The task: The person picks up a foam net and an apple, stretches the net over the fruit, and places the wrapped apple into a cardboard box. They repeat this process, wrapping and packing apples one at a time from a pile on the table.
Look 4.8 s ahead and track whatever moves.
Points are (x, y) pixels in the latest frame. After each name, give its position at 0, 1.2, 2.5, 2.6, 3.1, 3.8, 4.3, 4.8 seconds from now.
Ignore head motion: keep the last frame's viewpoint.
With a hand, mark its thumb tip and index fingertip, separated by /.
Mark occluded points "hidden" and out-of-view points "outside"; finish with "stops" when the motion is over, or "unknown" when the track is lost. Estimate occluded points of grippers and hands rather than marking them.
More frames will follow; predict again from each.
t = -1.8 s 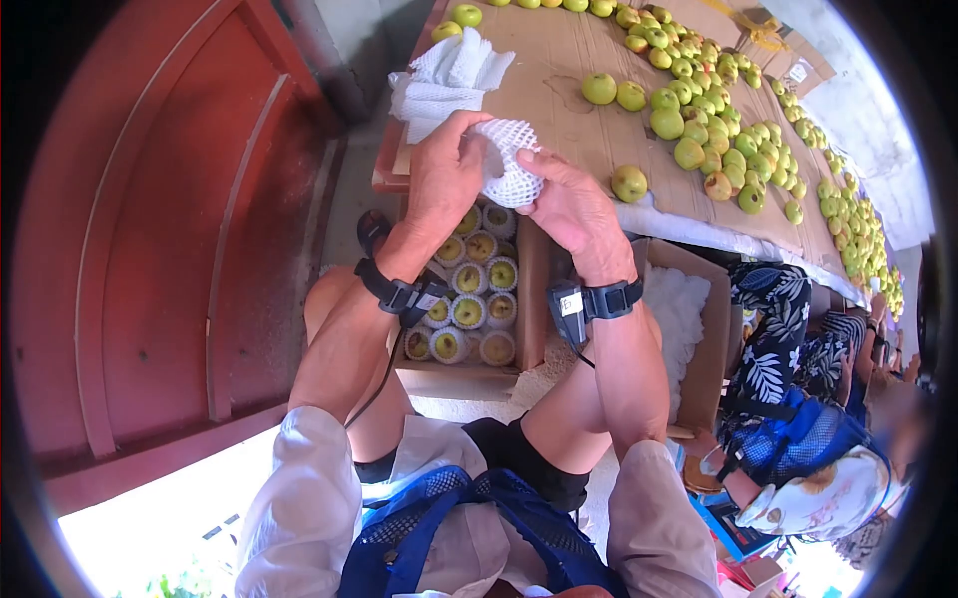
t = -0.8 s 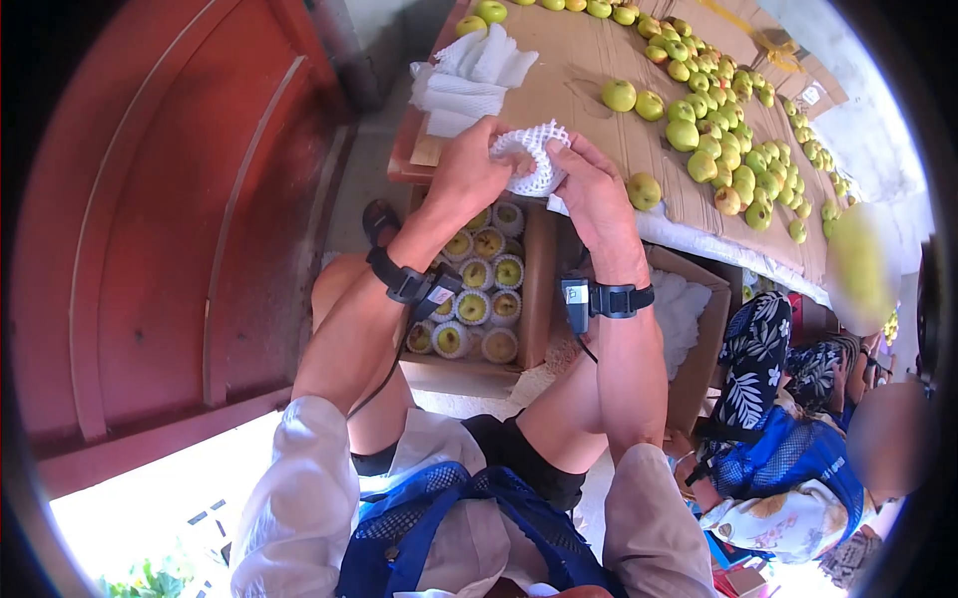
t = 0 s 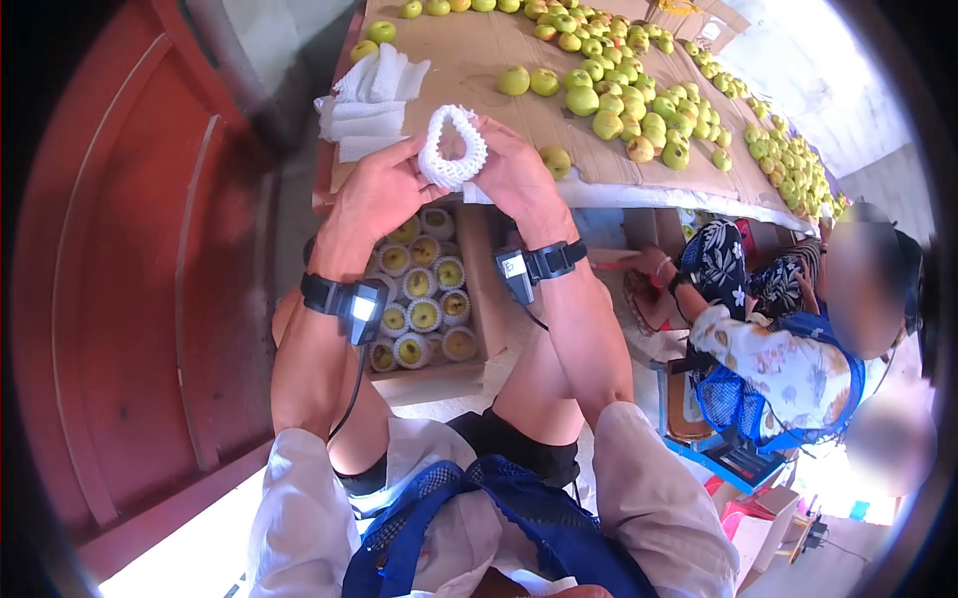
white foam net sleeve: (452, 148) (380, 125) (397, 128) (399, 129) (430, 132) (468, 144) (476, 153) (476, 152)
green apple: (554, 161) (542, 138) (473, 155) stops
left hand: (415, 130)/(442, 130) (342, 108)/(366, 91) (367, 109)/(382, 89) (368, 111)/(382, 91) (396, 111)/(417, 97) (443, 128)/(459, 127) (453, 135)/(460, 139) (451, 135)/(451, 144)
right hand: (481, 125)/(458, 121) (558, 130)/(542, 129) (465, 178)/(478, 134) (465, 179)/(478, 134) (479, 129)/(468, 129) (505, 119)/(482, 122) (503, 138)/(497, 142) (495, 134)/(494, 140)

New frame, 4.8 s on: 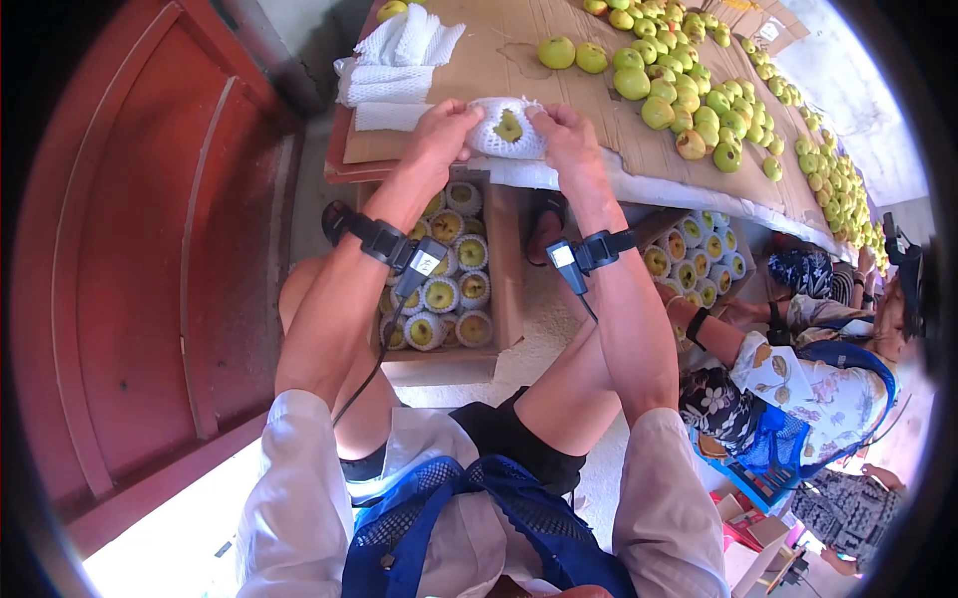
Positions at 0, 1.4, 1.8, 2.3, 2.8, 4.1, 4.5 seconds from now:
white foam net sleeve: (507, 129) (513, 123) (514, 121) (515, 124) (480, 124) (395, 220) (399, 244)
green apple: (507, 129) (511, 117) (512, 116) (515, 120) (482, 115) (401, 217) (405, 237)
left hand: (480, 108)/(480, 118) (470, 109)/(486, 111) (474, 107)/(491, 115) (498, 101)/(508, 109) (466, 106)/(475, 111) (412, 204)/(408, 198) (395, 202)/(369, 183)
right hand: (531, 110)/(529, 116) (545, 95)/(536, 101) (547, 91)/(537, 93) (546, 90)/(535, 92) (506, 103)/(518, 85) (394, 241)/(396, 178) (400, 251)/(402, 207)

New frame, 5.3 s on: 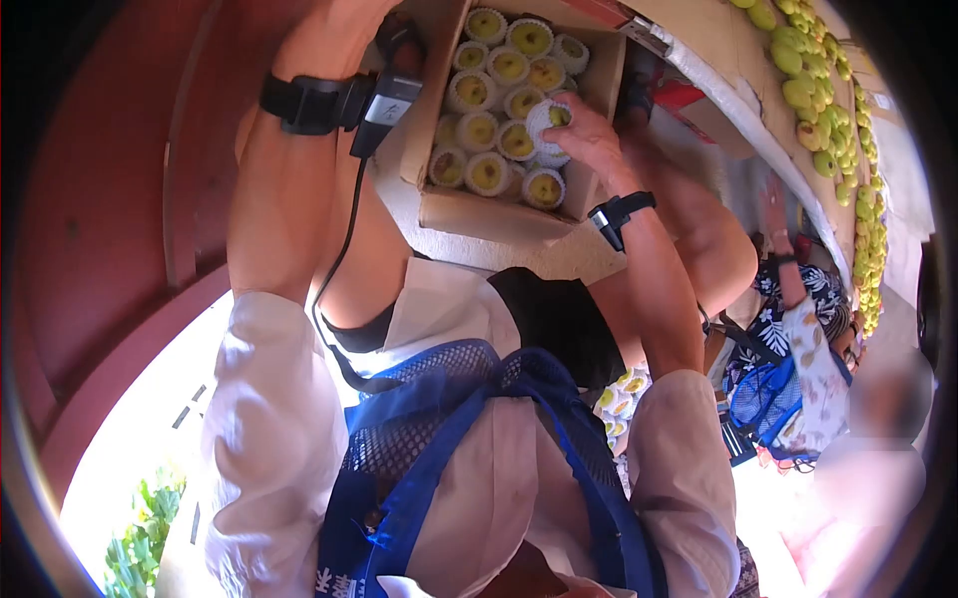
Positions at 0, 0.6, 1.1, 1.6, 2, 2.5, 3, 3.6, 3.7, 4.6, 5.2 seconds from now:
white foam net sleeve: hidden hidden (452, 158) (462, 139) (458, 148) (453, 160) stops

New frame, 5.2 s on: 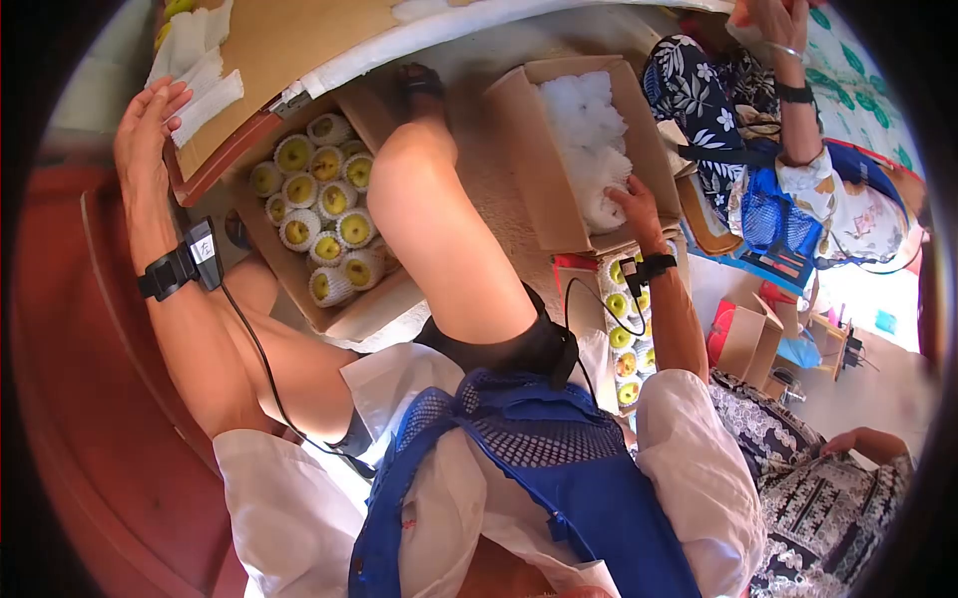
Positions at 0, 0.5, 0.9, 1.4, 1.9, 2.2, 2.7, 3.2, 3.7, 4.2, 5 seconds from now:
bunch of white foam nets: (602, 187) (558, 80) outside (262, 12) (259, 19) (249, 16) (215, 21) stops
white foam net sleeve: hidden hidden hidden hidden hidden hidden outside outside outside (236, 12) (205, 20)
left hand: (164, 87)/(169, 79) (164, 81)/(173, 73) (155, 98)/(164, 89) (165, 92)/(175, 82) (228, 35)/(221, 37) (213, 29)/(226, 27) (189, 41)/(200, 38) (215, 25)/(204, 31) (214, 6)/(236, 7) (192, 16)/(212, 7) (221, 22)/(215, 17)
right hand: (606, 190)/(607, 177) (575, 79)/(567, 52) outside outside (291, 3)/outside outside outside outside outside outside (225, 10)/(229, 4)

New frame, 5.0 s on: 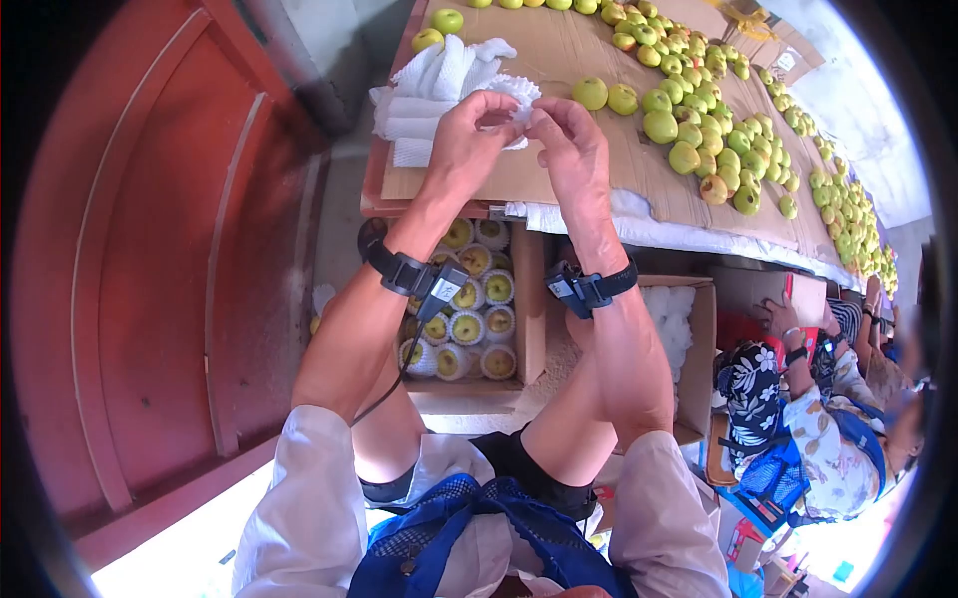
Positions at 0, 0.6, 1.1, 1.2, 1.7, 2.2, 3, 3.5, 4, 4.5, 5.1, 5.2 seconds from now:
white foam net sleeve: (513, 105) (521, 100) (536, 119) (551, 132) (539, 134) (528, 158) (544, 156) (479, 116) (491, 137) (516, 139) (505, 128) (505, 128)
left hand: (524, 123)/(519, 108) (529, 123)/(522, 113) (509, 113)/(504, 110) (532, 136)/(526, 129) (497, 114)/(500, 119) (529, 150)/(516, 155) (536, 189)/(526, 165) (502, 121)/(497, 117) (467, 124)/(474, 126) (513, 159)/(503, 139) (480, 124)/(482, 123) (477, 122)/(479, 121)
right hand: (538, 119)/(537, 110) (552, 121)/(541, 115) (581, 124)/(567, 120) (582, 129)/(570, 125) (585, 122)/(593, 113) (564, 136)/(580, 120) (573, 124)/(579, 115) (495, 148)/(524, 125) (513, 145)/(505, 134) (540, 133)/(530, 130) (517, 148)/(527, 139) (525, 150)/(525, 133)

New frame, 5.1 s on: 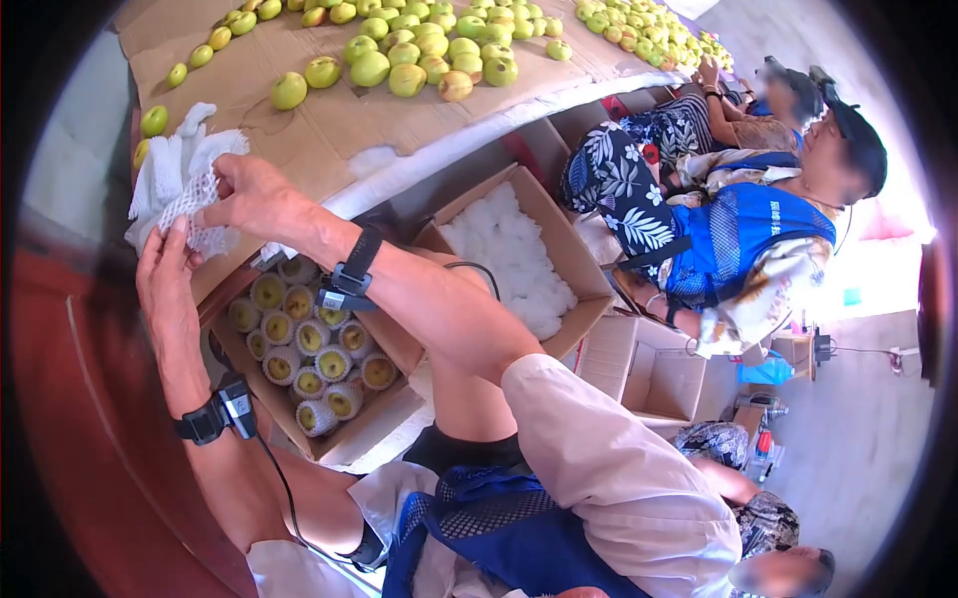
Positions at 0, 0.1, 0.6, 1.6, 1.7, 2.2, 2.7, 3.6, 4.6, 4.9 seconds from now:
white foam net sleeve: (195, 206) (195, 205) (185, 213) (180, 216) (177, 214) (189, 212) (173, 213) (175, 230) (170, 300) (168, 296)
left hand: (176, 220)/(184, 213) (173, 221)/(181, 214) (157, 221)/(163, 212) (150, 221)/(163, 202) (146, 221)/(157, 203) (174, 218)/(186, 200) (168, 221)/(183, 204) (153, 224)/(178, 190) (121, 266)/(137, 267) (126, 260)/(136, 264)
right hand: (204, 220)/(215, 198) (213, 214)/(211, 196) (199, 214)/(200, 202) (185, 214)/(193, 211) (190, 202)/(206, 191) (188, 192)/(203, 174) (181, 221)/(188, 198) (178, 247)/(178, 248) (181, 323)/(181, 309) (180, 315)/(196, 321)

